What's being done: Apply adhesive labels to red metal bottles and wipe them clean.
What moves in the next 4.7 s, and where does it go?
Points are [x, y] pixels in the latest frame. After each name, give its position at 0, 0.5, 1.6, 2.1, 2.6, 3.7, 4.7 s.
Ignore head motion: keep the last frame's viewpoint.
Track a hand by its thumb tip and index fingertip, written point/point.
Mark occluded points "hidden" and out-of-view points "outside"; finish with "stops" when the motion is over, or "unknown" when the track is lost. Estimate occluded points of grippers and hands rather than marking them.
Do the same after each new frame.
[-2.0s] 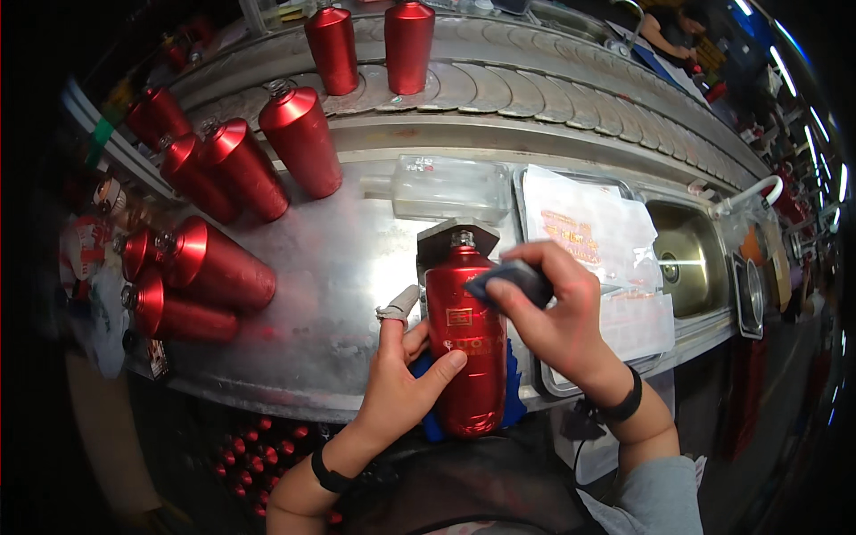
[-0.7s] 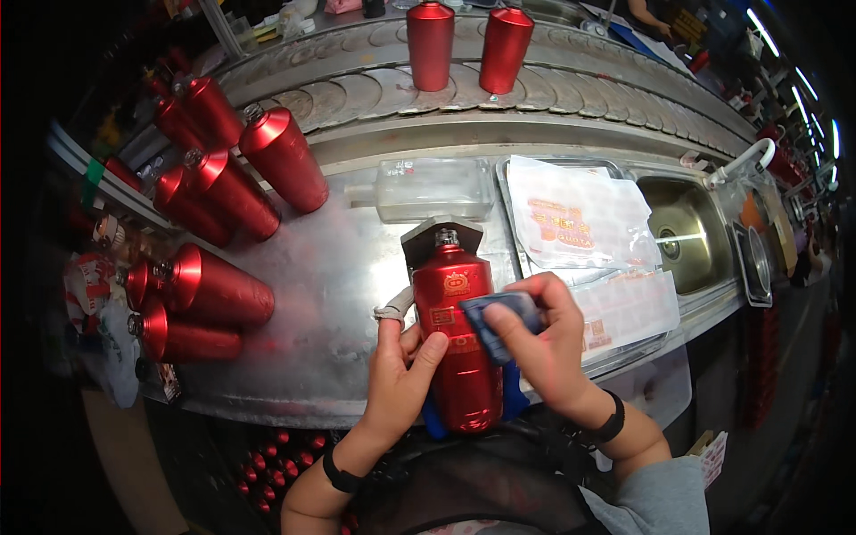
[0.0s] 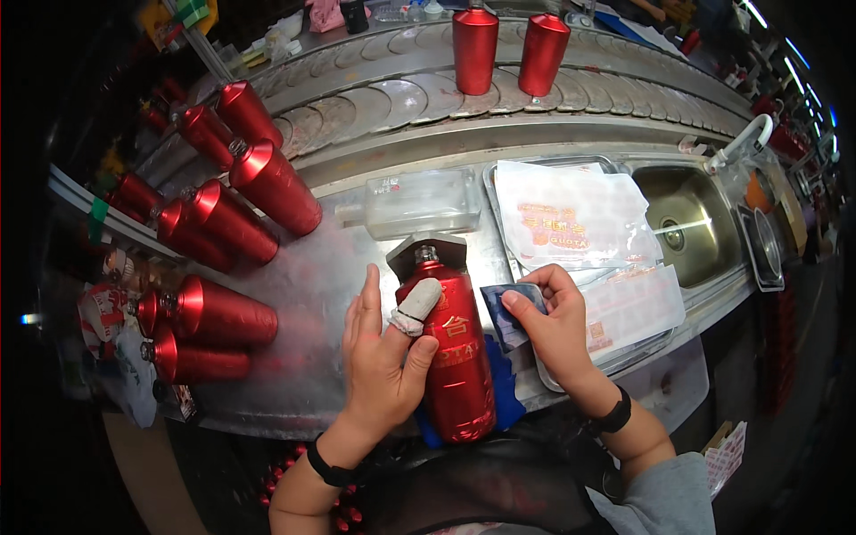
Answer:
dark blue squeegee pad: [512, 310] [510, 321] [501, 330] [468, 360] [486, 375] [501, 353] [509, 344]
left hand: [439, 338]/[427, 292] [451, 355]/[445, 309] [450, 392]/[447, 352] [407, 394]/[404, 354] [436, 409]/[430, 356] [425, 371]/[417, 325] [437, 366]/[430, 325]
right hand: [503, 297]/[516, 287] [504, 306]/[516, 293] [495, 341]/[505, 328] [489, 390]/[470, 381] [481, 379]/[485, 368] [491, 341]/[505, 329] [500, 328]/[514, 318]

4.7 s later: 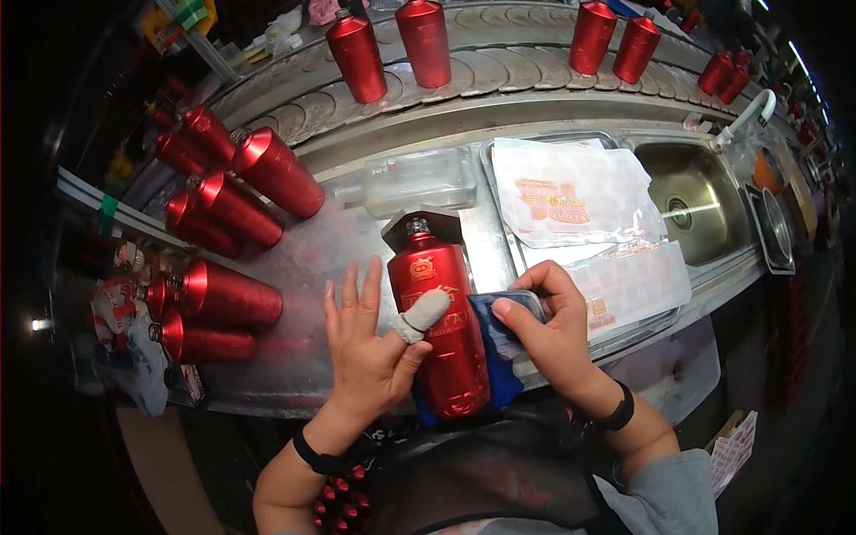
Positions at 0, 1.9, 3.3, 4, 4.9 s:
red metal bottle with gold lettering: [440, 324] [441, 322] [462, 309] stops
small square gold label: hidden [606, 301] [454, 364] stops
right hand: [498, 303]/[512, 293] [607, 292]/[614, 263] [475, 371]/[483, 361] [466, 385]/[498, 346] [456, 373]/[495, 341]

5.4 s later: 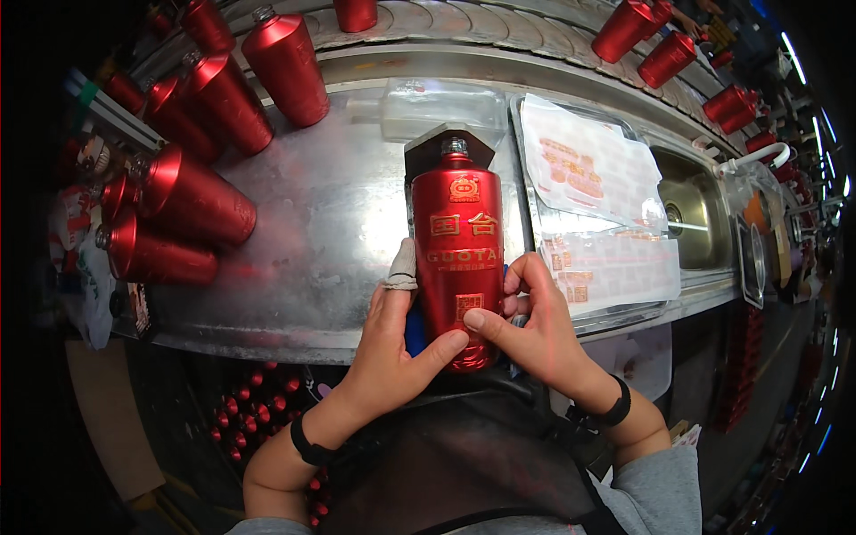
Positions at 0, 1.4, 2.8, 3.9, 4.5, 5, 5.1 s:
left hand: [463, 336]/[407, 248] [462, 333]/[407, 245] [465, 328]/[409, 240] [465, 319]/[413, 228] [466, 296]/[420, 219] [468, 314]/[417, 225] [457, 313]/[412, 231]
right hand: [469, 317]/[513, 292] [469, 318]/[512, 292] [466, 310]/[511, 284] [476, 323]/[511, 286] [478, 299]/[511, 285] [479, 320]/[509, 293] [488, 316]/[508, 292]

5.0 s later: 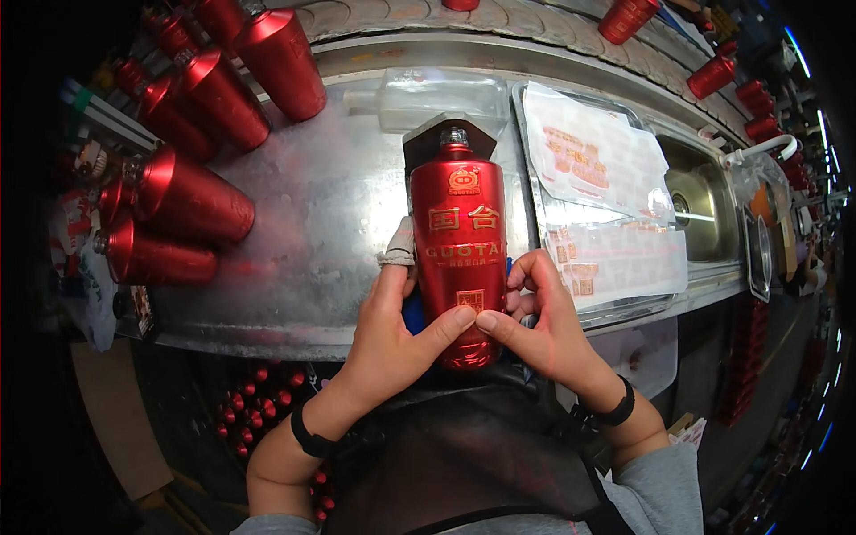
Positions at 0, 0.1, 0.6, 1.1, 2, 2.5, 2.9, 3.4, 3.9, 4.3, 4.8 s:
dark blue squeegee pad: hidden hidden hidden [553, 276] [489, 345] [544, 353] [533, 356] [534, 340] [532, 336] [532, 341] [554, 340]
left hand: [470, 310]/[416, 218] [459, 309]/[411, 225] [456, 329]/[416, 239] [470, 336]/[417, 244] [451, 327]/[414, 244] [459, 366]/[466, 321] [457, 368]/[464, 330] [472, 353]/[475, 297] [458, 343]/[461, 291] [436, 355]/[438, 308] [473, 356]/[481, 323]
right hand: [482, 316]/[513, 287] [491, 312]/[512, 286] [490, 329]/[512, 287] [564, 251]/[564, 238] [507, 371]/[496, 361] [523, 364]/[528, 351] [518, 360]/[532, 347] [521, 337]/[536, 320] [521, 334]/[536, 319] [523, 337]/[537, 322] [543, 335]/[556, 321]

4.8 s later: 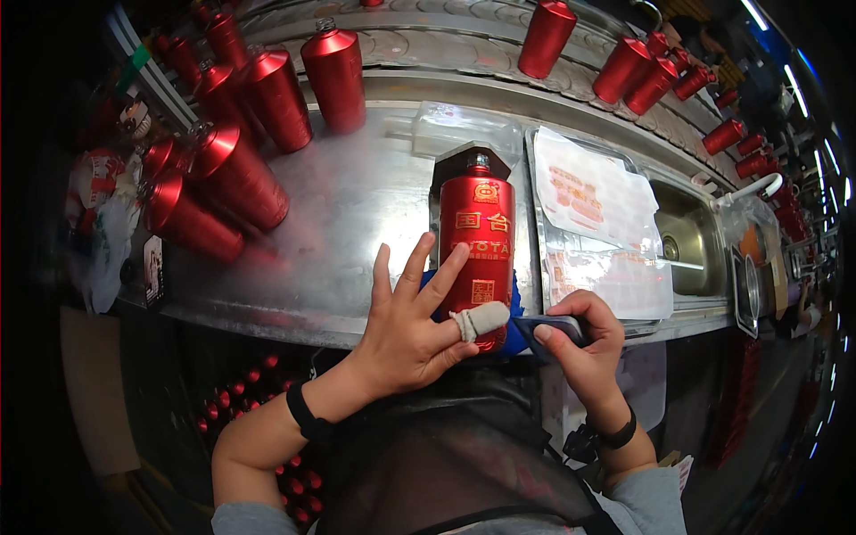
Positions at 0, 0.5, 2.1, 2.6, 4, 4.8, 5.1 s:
red metal bottle with gold lettering: [477, 257] [471, 257] [482, 269] [226, 439] [362, 507] hidden hidden
dark blue squeegee pad: [548, 333] [469, 353] hidden hidden hidden hidden hidden
small square gold label: [483, 292] [483, 292] [507, 281] [320, 472] hidden hidden hidden
left hand: [475, 344]/[484, 316] [420, 350]/[420, 313] [492, 152]/[502, 166] [160, 347]/[171, 328] [358, 504]/[360, 512] [320, 504]/[314, 499] [240, 480]/[238, 473]
right hand: [539, 328]/[550, 316] [486, 371]/[473, 357] [482, 332]/[527, 256] [395, 390]/[324, 348] [422, 231]/[406, 170] [468, 250]/[452, 199] [480, 281]/[480, 221]

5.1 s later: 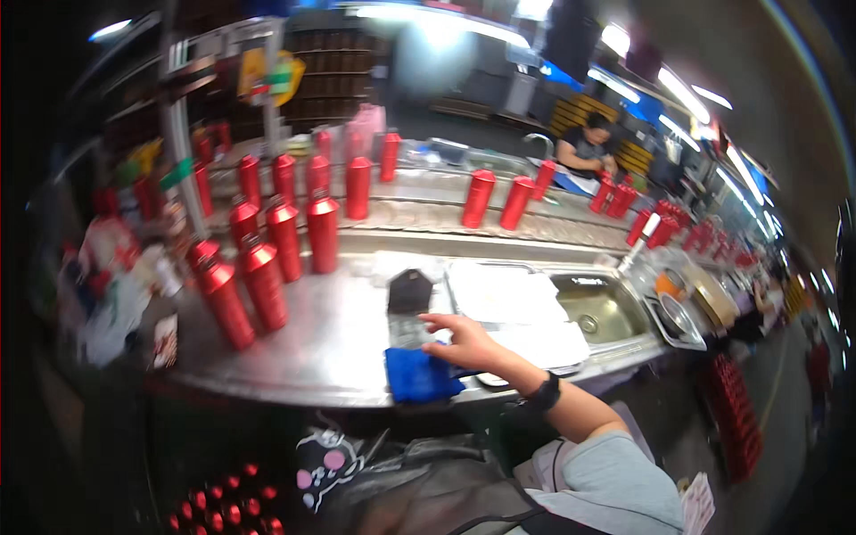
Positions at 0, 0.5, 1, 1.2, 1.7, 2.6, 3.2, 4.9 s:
dark blue squeegee pad: hidden hidden hidden hidden hidden [388, 239] hidden [525, 321]
plain red metal bottle: [322, 233] [322, 233] [322, 233] [322, 233] [319, 229] [337, 232] [408, 356] [409, 345]
left hand: outside [191, 289]/[166, 283] [202, 273]/[194, 269] [205, 273]/[197, 267] [203, 273]/[195, 267] [218, 273]/[191, 254] [403, 308]/[401, 323] [411, 337]/[389, 322]
right hand: [427, 347]/[424, 316] [467, 344]/[468, 317] [419, 275]/[418, 249] [344, 232]/[359, 195] [305, 228]/[333, 206] [334, 222]/[357, 202] [424, 321]/[428, 304] [509, 304]/[511, 295]

